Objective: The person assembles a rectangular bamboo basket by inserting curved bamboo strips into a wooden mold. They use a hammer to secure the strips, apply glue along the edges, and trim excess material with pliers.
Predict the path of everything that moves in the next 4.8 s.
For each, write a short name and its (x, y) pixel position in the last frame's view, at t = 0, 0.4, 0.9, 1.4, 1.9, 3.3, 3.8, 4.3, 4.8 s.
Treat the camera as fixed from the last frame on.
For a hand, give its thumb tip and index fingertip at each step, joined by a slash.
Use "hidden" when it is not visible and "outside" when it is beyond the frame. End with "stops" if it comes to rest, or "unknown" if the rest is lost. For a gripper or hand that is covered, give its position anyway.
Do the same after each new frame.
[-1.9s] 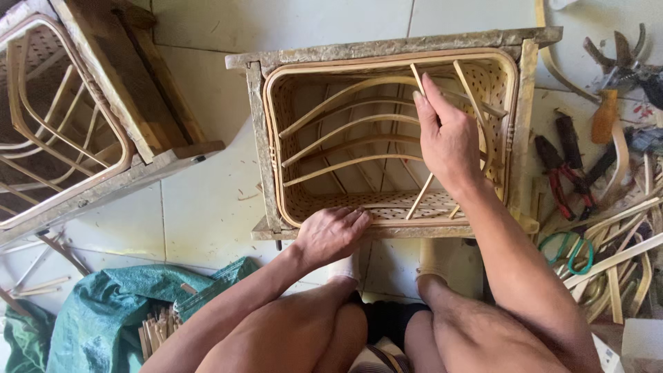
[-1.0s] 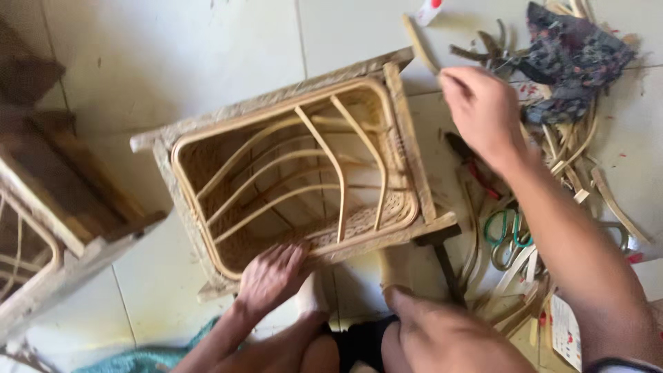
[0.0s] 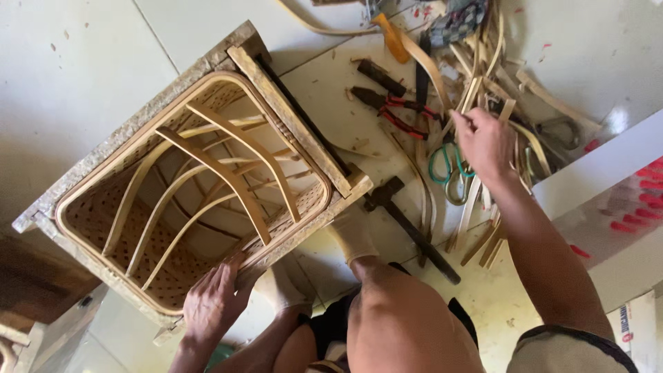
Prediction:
wooden mold holding a woven bamboo basket: (195, 192) (196, 191) (198, 193) (199, 191) (215, 181) (242, 161) (236, 163) (228, 156) (191, 190)
yellowish curved bamboo strip: hidden (416, 158) (387, 131) (446, 129) (397, 135) (225, 188) (230, 182) (192, 190) (192, 190)
left hand: (251, 278)/(237, 259) (255, 275)/(239, 259) (251, 279)/(239, 258) (256, 275)/(241, 260) (256, 279)/(242, 260) (267, 262)/(266, 243) (264, 261)/(262, 239) (233, 283)/(219, 264) (225, 295)/(207, 279)
right hand: (449, 120)/(458, 130) (405, 158)/(413, 140) (430, 162)/(429, 157) (495, 80)/(491, 86) (356, 245)/(358, 217) (177, 150)/(164, 128) (174, 149)/(165, 127) (294, 174)/(277, 157) (432, 137)/(437, 120)

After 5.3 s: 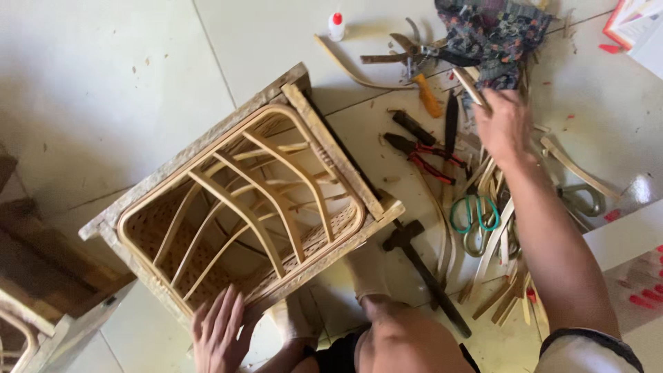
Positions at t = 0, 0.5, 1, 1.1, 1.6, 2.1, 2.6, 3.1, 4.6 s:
wooden mold holding a woven bamboo basket: (240, 210) (241, 218) (245, 221) (244, 220) (250, 191) (274, 187) (256, 204) (248, 213) (265, 196)
hammer: (427, 276) (427, 276) (427, 276) (427, 276) (427, 276) (438, 259) (309, 320) (272, 308) (160, 281)
dark floral cloth: (492, 36) (498, 22) (581, 28) (577, 56) stops
left hand: (252, 317)/(234, 297) (257, 325)/(224, 318) (255, 328)/(227, 321) (252, 328)/(225, 321) (243, 321)/(215, 308) (224, 305)/(208, 277) (178, 318)/(203, 284) (170, 322)/(204, 280) (186, 305)/(204, 278)
right hand: (474, 107)/(484, 91) (524, 38)/(529, 42) (547, 65)/(556, 55) (496, 84)/(505, 80) (430, 179)/(442, 186) (411, 277)/(397, 257) (323, 330)/(292, 316) (278, 327)/(257, 312) (157, 278)/(150, 260)

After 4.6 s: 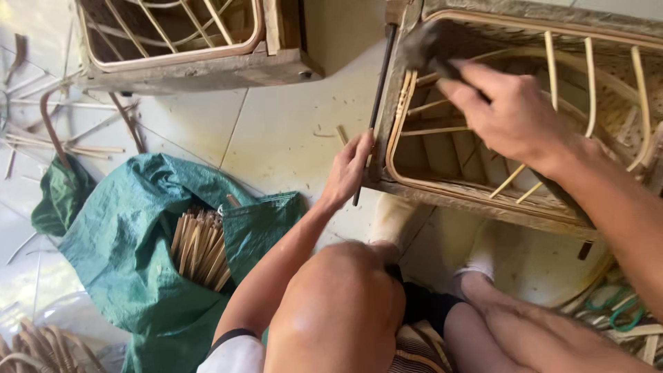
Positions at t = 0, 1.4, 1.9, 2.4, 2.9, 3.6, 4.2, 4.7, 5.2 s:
wooden mold holding a woven bamboo basket: (534, 114) (513, 105) (514, 108) (508, 107) (504, 102) (491, 114) (515, 104) (543, 108) (558, 111)
hammer: (471, 88) (640, 281) (645, 268) (595, 300) (549, 285) (546, 285) (546, 285) hidden hidden
brown curved bamboo strip: hidden hidden hidden hidden hidden outside (612, 113) (506, 123) (505, 125)
left hand: (369, 137)/(371, 134) (425, 201)/(450, 177) (433, 203)/(444, 180) (422, 207)/(442, 174) (421, 200)/(429, 175) (404, 205)/(418, 178) (423, 204)/(436, 172) (424, 203)/(427, 177) (432, 118)/(469, 83)
right hand: (456, 85)/(449, 69) (626, 287)/(620, 285) (633, 271)/(634, 255) (526, 319)/(509, 295) (539, 285)/(551, 280) outside (597, 164)/(594, 133) (537, 53)/(545, 25) (510, 65)/(519, 38)

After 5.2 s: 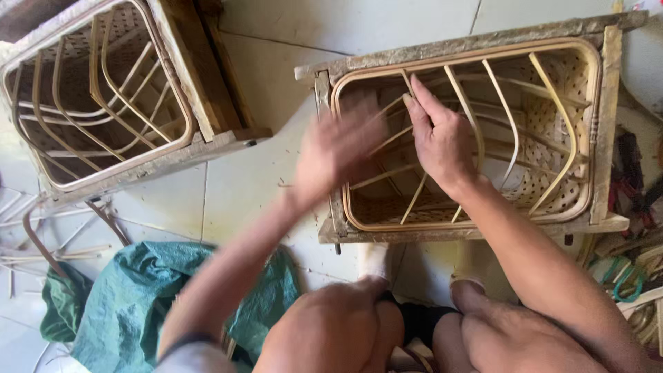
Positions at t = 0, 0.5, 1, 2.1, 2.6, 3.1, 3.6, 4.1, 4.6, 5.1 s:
wooden mold holding a woven bamboo basket: (466, 135) (471, 134) (468, 143) (460, 127) (455, 121) (457, 116) (446, 123) (447, 133) (451, 128) (450, 127)
hammer: hidden hidden hidden (516, 202) (479, 190) (425, 185) (386, 147) (368, 94) (394, 46) (355, 67)
brown curved bamboo strip: (425, 155) (430, 155) (418, 137) stops
left hand: (363, 158)/(381, 125) (380, 83)/(406, 61) (369, 95)/(385, 71) (380, 233)/(377, 211) (376, 229)/(373, 209) (364, 229)/(313, 171) (363, 226)/(319, 170) (367, 209)/(307, 156) (342, 181)/(307, 141) (339, 175)/(303, 133)
right hand: (411, 102)/(412, 76) (411, 95)/(414, 74) (422, 148)/(437, 114) (533, 223)/(521, 231) (474, 203)/(492, 215) (417, 196)/(430, 210) (367, 170)/(362, 146) (351, 118)/(350, 95) (379, 66)/(385, 59) (350, 83)/(346, 58)

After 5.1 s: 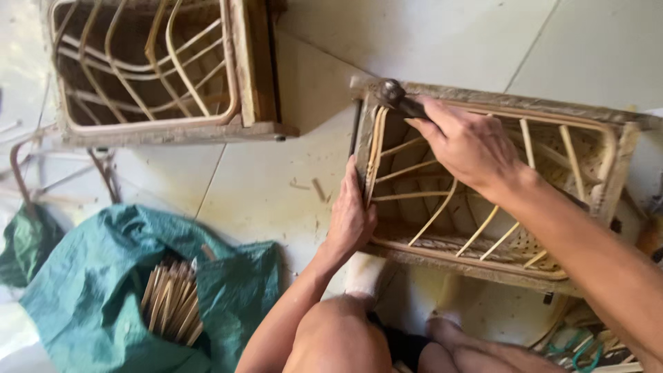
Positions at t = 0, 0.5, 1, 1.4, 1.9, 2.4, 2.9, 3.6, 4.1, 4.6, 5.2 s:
wooden mold holding a woven bamboo basket: (489, 186) (477, 174) (456, 135) (450, 132) (472, 123) (482, 126) (481, 138) (491, 122) (477, 128) (479, 135) (472, 128)
hammer: (416, 110) (592, 104) (655, 116) (643, 135) (583, 270) (555, 191) (430, 132) (404, 223) (419, 268) (596, 283) (642, 160)
left hand: (368, 199)/(349, 151) (357, 181)/(346, 138) (361, 172)/(316, 143) (376, 165)/(341, 131) (395, 84)/(381, 42) (385, 202)/(370, 168) (389, 217)/(371, 182) (384, 243)/(363, 190) (380, 249)/(357, 197) (407, 250)/(417, 225) (401, 251)/(416, 224)
right hand: (420, 123)/(421, 101) (566, 127)/(573, 128) (637, 126)/(643, 141) (624, 139)/(635, 152) (573, 265)/(562, 258) (541, 199)/(536, 192) (424, 146)/(421, 124) (408, 234)/(403, 204) (431, 284)/(429, 253) (585, 282)/(578, 273) (624, 172)/(616, 177)

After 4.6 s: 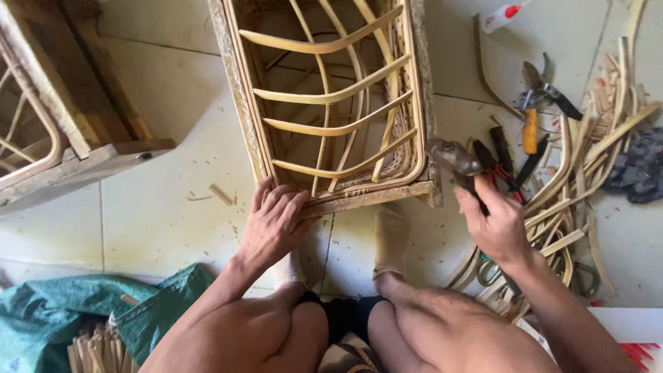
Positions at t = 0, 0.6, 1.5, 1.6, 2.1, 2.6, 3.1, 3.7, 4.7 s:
wooden mold holding a woven bamboo basket: (329, 88) (324, 83) (321, 82) (320, 85) (323, 80) (327, 75) (325, 76) (329, 83) (326, 97)
hammer: (471, 186) (457, 66) (454, 153) (449, 144) (431, 21) outside outside outside (317, 228)
left hand: (311, 220)/(306, 192) (306, 223)/(305, 191) (309, 219)/(302, 193) (309, 219)/(302, 194) (307, 217)/(301, 191) (308, 216)/(302, 188) (306, 216)/(300, 189) (302, 217)/(284, 187) (228, 202)/(239, 187)
right hand: (463, 189)/(457, 184) (447, 81)/(447, 88) (448, 161)/(452, 137) (447, 156)/(447, 139) (426, 29)/(421, 31) outside outside outside/(384, 6) (325, 242)/(305, 216)

